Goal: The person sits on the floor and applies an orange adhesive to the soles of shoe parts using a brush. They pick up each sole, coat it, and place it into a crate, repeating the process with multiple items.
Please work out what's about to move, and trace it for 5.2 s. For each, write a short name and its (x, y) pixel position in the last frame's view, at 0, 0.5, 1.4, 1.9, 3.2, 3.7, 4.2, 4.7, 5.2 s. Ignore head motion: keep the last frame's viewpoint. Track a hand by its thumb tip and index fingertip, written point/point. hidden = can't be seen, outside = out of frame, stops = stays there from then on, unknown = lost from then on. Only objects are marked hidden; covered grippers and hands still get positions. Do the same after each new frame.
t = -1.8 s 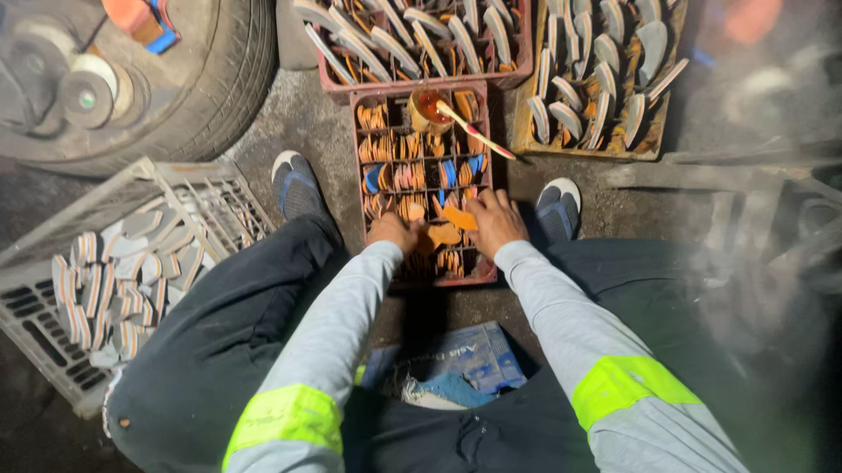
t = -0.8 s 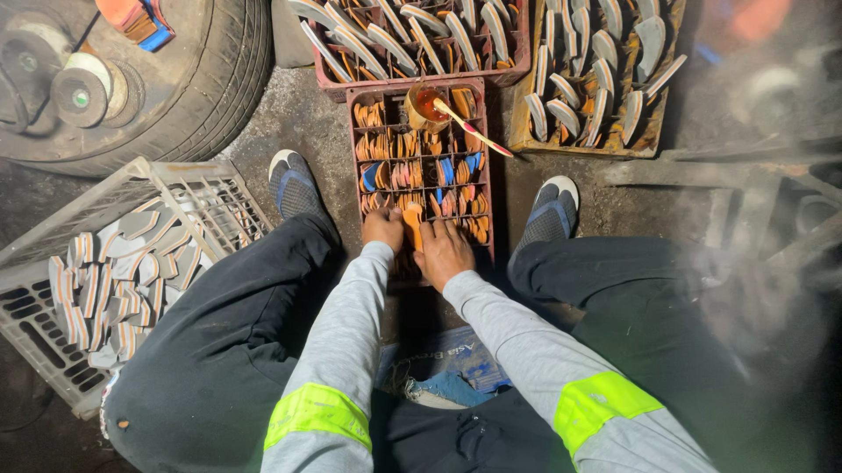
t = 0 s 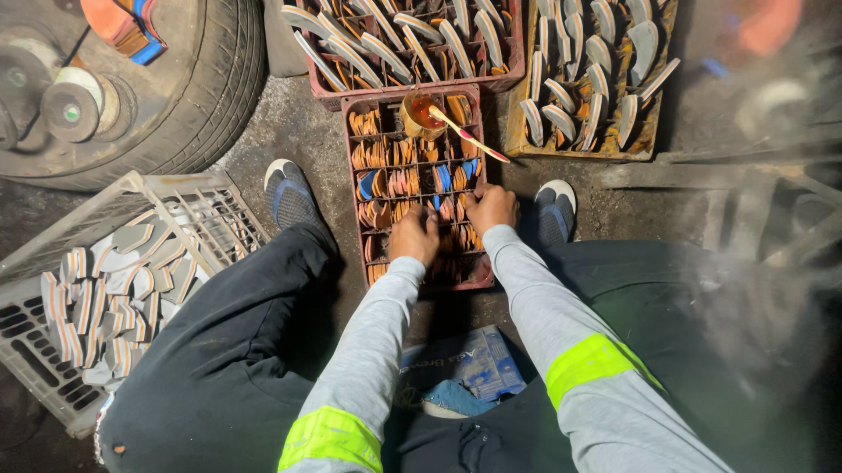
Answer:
curved orange sole piece: hidden hidden (473, 256) (433, 239) hidden hidden hidden (447, 302) (481, 224)
left hand: (431, 217)/(430, 216) (422, 210)/(414, 204) (457, 217)/(477, 227) (431, 231)/(424, 183) (362, 244)/(342, 206) (352, 254)/(334, 212) (335, 240)/(318, 204) (406, 276)/(424, 270) (386, 167)/(389, 172)
right hand: (467, 196)/(477, 196) (465, 200)/(480, 195) (505, 218)/(502, 216) (437, 278)/(456, 263) (415, 255)/(429, 233) (410, 245)/(428, 227) (430, 217)/(435, 202) (444, 239)/(446, 250) (481, 191)/(479, 192)

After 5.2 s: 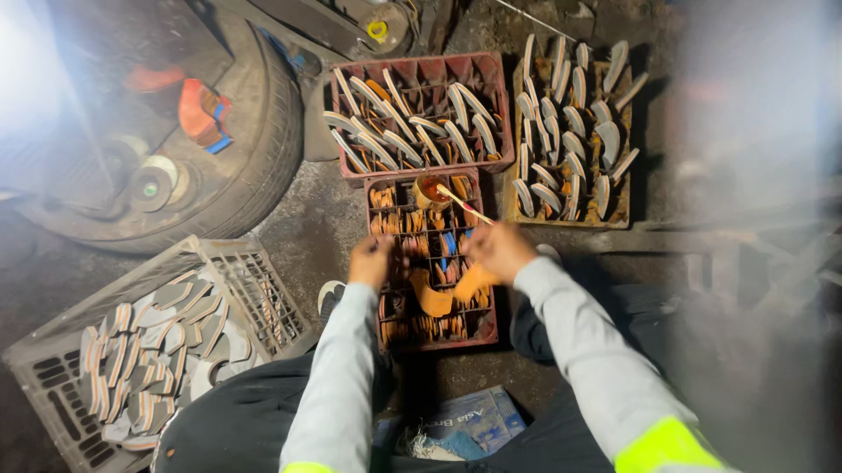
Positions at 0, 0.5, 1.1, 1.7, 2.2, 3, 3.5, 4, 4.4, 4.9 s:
glue brush with pink and cream handle: (466, 206) (460, 202) (459, 211) (467, 248) (467, 240) (464, 246) (461, 244) (459, 244) (471, 244) (463, 254)
cup of orange adhesive: (433, 192) (430, 193) (428, 209) (440, 233) (442, 233) stops
curved orange sole piece: (474, 279) (482, 250) (487, 260) (503, 293) (500, 288) (487, 294) (482, 297) (478, 307) (428, 300) (388, 272)
left hand: (392, 237)/(394, 241) (420, 198)/(408, 187) (411, 218)/(406, 211) (424, 242)/(419, 216) (423, 242)/(431, 212) (454, 268)/(446, 265) (468, 289)/(490, 293) (467, 313)/(470, 308) (423, 322)/(428, 298) (387, 282)/(383, 254)
right hand: (472, 252)/(471, 254) (481, 225)/(484, 219) (485, 236)/(486, 229) (499, 266)/(497, 255) (497, 260)/(496, 254) (485, 265)/(488, 262) (480, 268)/(483, 266) (481, 262)/(482, 259) (492, 259)/(497, 258) (482, 258)/(477, 266)

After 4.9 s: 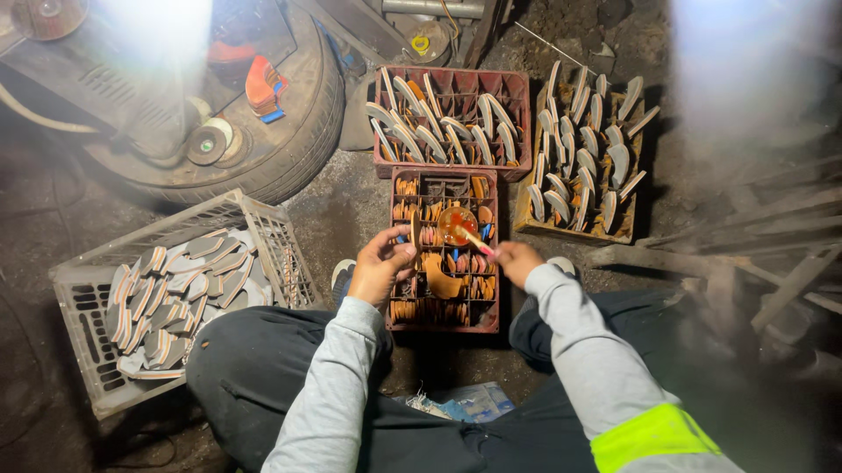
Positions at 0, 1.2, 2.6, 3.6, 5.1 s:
glue brush with pink and cream handle: (479, 243) (479, 228) (486, 221) stops
curved orange sole piece: (414, 242) (448, 216) (444, 215) (435, 211) (466, 265)
left hand: (413, 249)/(411, 226) (425, 229)/(441, 214) (422, 228)/(437, 211) (412, 226)/(427, 212) (446, 284)/(452, 245)
right hand: (495, 251)/(489, 260) (497, 238)/(487, 226) (503, 231)/(495, 221) (498, 228)/(492, 216) (493, 244)/(490, 249)

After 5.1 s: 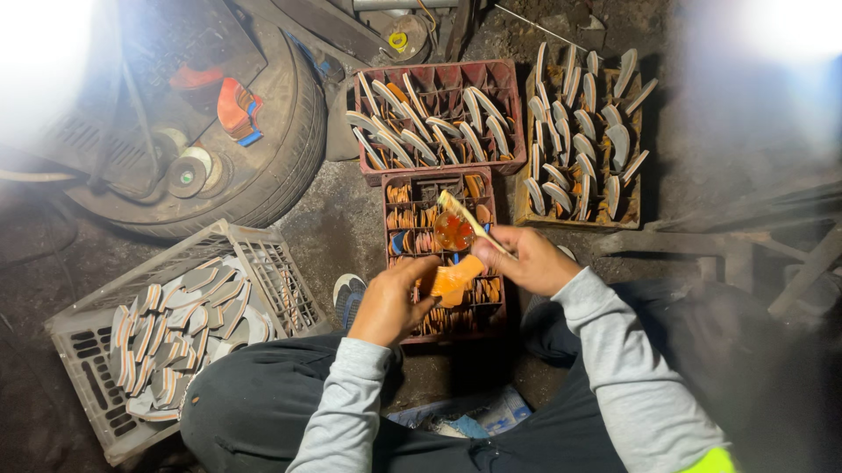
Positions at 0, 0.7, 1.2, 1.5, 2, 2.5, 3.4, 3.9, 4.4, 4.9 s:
glue brush with pink and cream handle: (475, 225) (467, 237) (481, 246) (485, 277) (470, 262) (479, 242) (485, 233) (474, 256) (484, 215) (492, 192)
curved orange sole piece: (455, 277) (418, 255) (416, 257) (418, 261) (427, 258) (429, 255) (430, 254) (424, 255) (456, 273) (462, 264)
left hand: (436, 300)/(437, 260) (407, 285)/(397, 250) (407, 288)/(394, 254) (406, 289)/(398, 258) (419, 287)/(408, 253) (419, 285)/(407, 249) (420, 285)/(409, 249) (428, 283)/(409, 251) (461, 312)/(459, 273) (468, 328)/(438, 226)
right hand: (482, 253)/(480, 258) (486, 255)/(486, 239) (499, 248)/(500, 246) (505, 274)/(504, 272) (491, 265)/(487, 255) (497, 253)/(493, 245) (499, 250)/(497, 240) (495, 261)/(491, 251) (481, 260)/(468, 252) (487, 240)/(476, 234)

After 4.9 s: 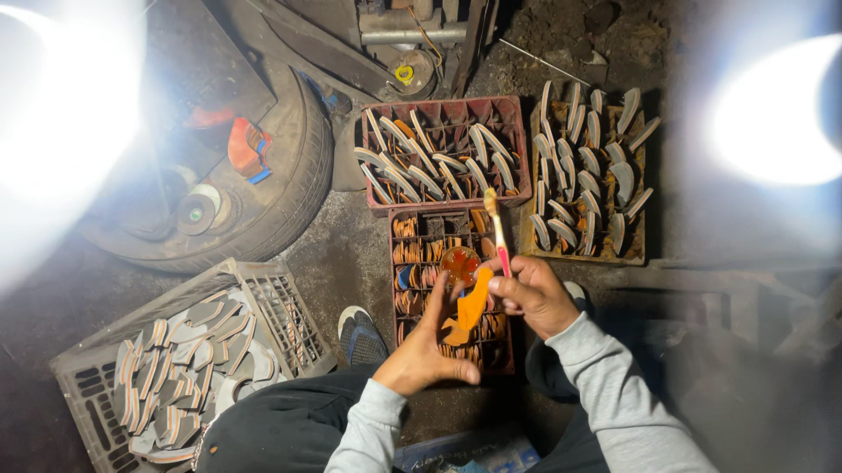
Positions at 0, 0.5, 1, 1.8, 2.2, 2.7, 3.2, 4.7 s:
glue brush with pink and cream handle: (499, 233) (462, 99) (429, 133) (447, 117) (474, 142) (450, 259) (451, 259) (452, 265)
curved orange sole piece: (470, 306) (456, 137) hidden hidden hidden hidden hidden hidden
left hand: (478, 380)/(445, 269) (433, 361)/(425, 288) (427, 350)/(429, 323) (418, 345)/(407, 303) (97, 321)/(82, 310) (68, 407)/(62, 405) (89, 369)/(69, 391) outside
right hand: (495, 282)/(483, 275) (456, 130)/(458, 121) (436, 152)/(439, 136) (452, 145)/(456, 133) (497, 171)/(499, 160) (471, 267)/(468, 263) (450, 265)/(457, 260) (462, 289)/(466, 272)

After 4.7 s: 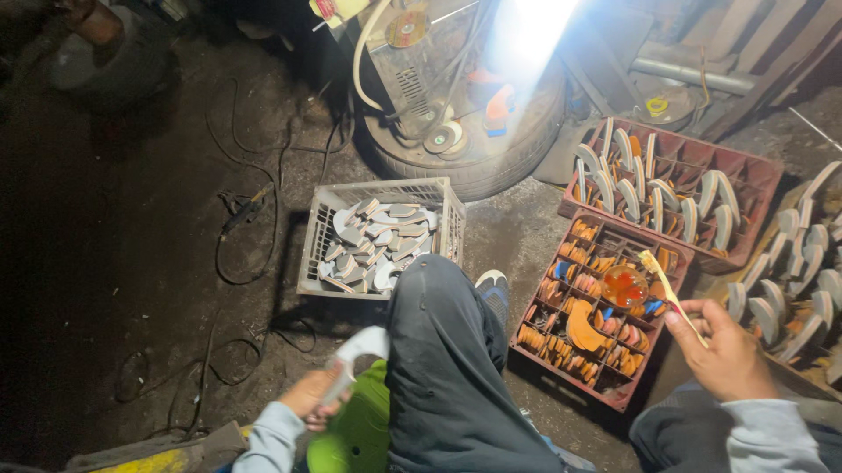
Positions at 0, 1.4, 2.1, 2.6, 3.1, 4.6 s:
glue brush with pink and cream handle: (671, 296) (675, 313) (650, 314) (651, 348) (684, 269) (666, 264)
curved grey layered sole piece: (353, 359) (608, 250) (616, 263) (608, 267) (631, 262) (601, 268)
left hand: (336, 361)/(342, 396) (573, 247)/(613, 265) (588, 263)/(611, 286) (587, 265)/(602, 286) (605, 254)/(630, 274) (571, 272)/(605, 282)
right hand: (670, 320)/(680, 311) (694, 335)/(690, 322) (667, 339)/(666, 325) (670, 363)/(670, 363) (708, 298)/(706, 290) (687, 287)/(683, 276)

